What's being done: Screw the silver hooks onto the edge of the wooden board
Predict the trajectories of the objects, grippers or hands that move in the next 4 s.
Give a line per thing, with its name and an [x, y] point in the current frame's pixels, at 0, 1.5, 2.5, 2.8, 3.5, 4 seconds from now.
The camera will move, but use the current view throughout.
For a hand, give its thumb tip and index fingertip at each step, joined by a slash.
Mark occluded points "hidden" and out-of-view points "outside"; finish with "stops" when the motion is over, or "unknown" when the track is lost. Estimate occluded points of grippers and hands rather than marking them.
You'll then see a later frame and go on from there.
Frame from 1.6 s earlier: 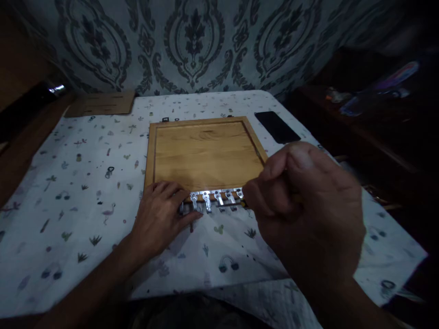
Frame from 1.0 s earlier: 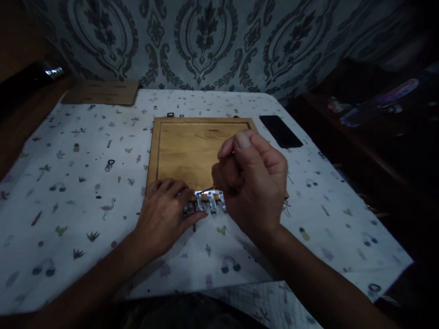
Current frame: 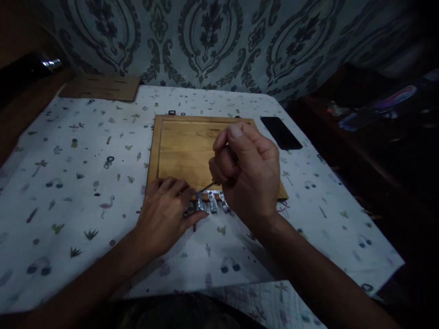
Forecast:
yellow-handled screwdriver: [211, 185] [212, 190] [269, 184] [245, 181] [233, 183] hidden
right hand: [230, 115]/[222, 152] [240, 144]/[229, 143] [278, 149]/[273, 149] [249, 144]/[240, 146] [238, 145]/[231, 148] [225, 155]/[205, 158]

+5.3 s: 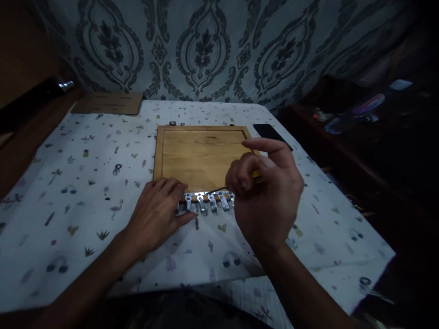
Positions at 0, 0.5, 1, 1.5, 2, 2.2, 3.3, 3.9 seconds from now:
yellow-handled screwdriver: [248, 177] [238, 183] [223, 183] [216, 188] [225, 174] [224, 174] [210, 172] [197, 184]
left hand: [194, 212]/[188, 193] [206, 216]/[197, 196] [204, 212]/[197, 198] [203, 211]/[198, 197] [205, 212]/[197, 198] [205, 214]/[194, 191] [194, 213]/[184, 199] [194, 213]/[184, 200]
right hand: [255, 158]/[251, 147] [244, 159]/[238, 151] [228, 161]/[222, 155] [207, 159]/[193, 181] [237, 140]/[220, 185] [232, 135]/[223, 183] [222, 132]/[206, 179] [208, 152]/[191, 192]

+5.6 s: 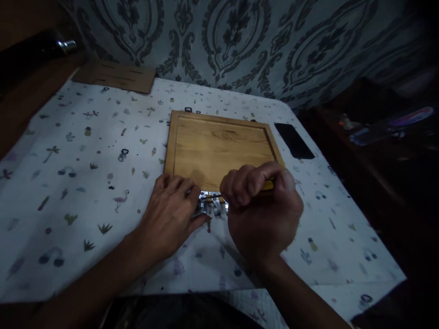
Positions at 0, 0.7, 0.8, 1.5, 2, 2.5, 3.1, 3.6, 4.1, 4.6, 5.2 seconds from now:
yellow-handled screwdriver: [254, 187] [235, 185] [236, 182] [240, 182] [243, 182] [252, 180] [240, 181] [243, 188] [220, 194] hidden hidden
left hand: [207, 215]/[198, 198] [209, 213]/[198, 200] [208, 212]/[199, 199] [208, 213]/[198, 201] [208, 213]/[198, 201] [208, 212]/[198, 199] [208, 213]/[199, 201] [207, 214]/[196, 200] [207, 214]/[198, 198] [209, 213]/[199, 199] [184, 214]/[183, 191]
right hand: [269, 165]/[257, 197] [236, 166]/[245, 202] [241, 155]/[246, 205] [255, 151]/[265, 203] [256, 147]/[266, 200] [267, 146]/[275, 197] [253, 148]/[259, 202] [280, 137]/[257, 201] [230, 166]/[239, 211] [246, 164]/[247, 212] [246, 155]/[247, 204]

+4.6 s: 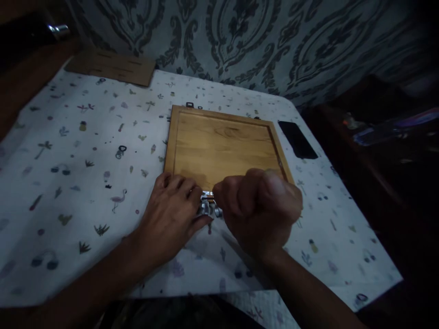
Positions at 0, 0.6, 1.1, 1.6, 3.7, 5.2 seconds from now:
yellow-handled screwdriver: hidden hidden hidden [275, 170] [224, 151] [224, 151]
red-framed eyeglasses: hidden hidden hidden hidden [201, 274] [61, 146]
left hand: [210, 214]/[200, 199] [184, 216]/[183, 191] [189, 213]/[186, 193] [184, 210]/[184, 188] unknown
right hand: [259, 169]/[256, 220] [258, 159]/[254, 210] [256, 166]/[247, 213] [370, 146]/[361, 162] outside [294, 144]/[309, 137]

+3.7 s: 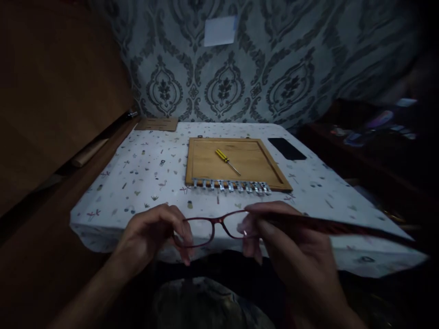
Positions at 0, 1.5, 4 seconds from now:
black smartphone: [287, 148] [287, 145] [234, 164]
red-framed eyeglasses: [217, 226] [139, 160] [139, 160]
left hand: [163, 233]/[181, 241] [168, 169]/[171, 160] [238, 166]/[236, 166]
right hand: [262, 234]/[253, 223] [284, 153]/[296, 147] [236, 186]/[251, 170]

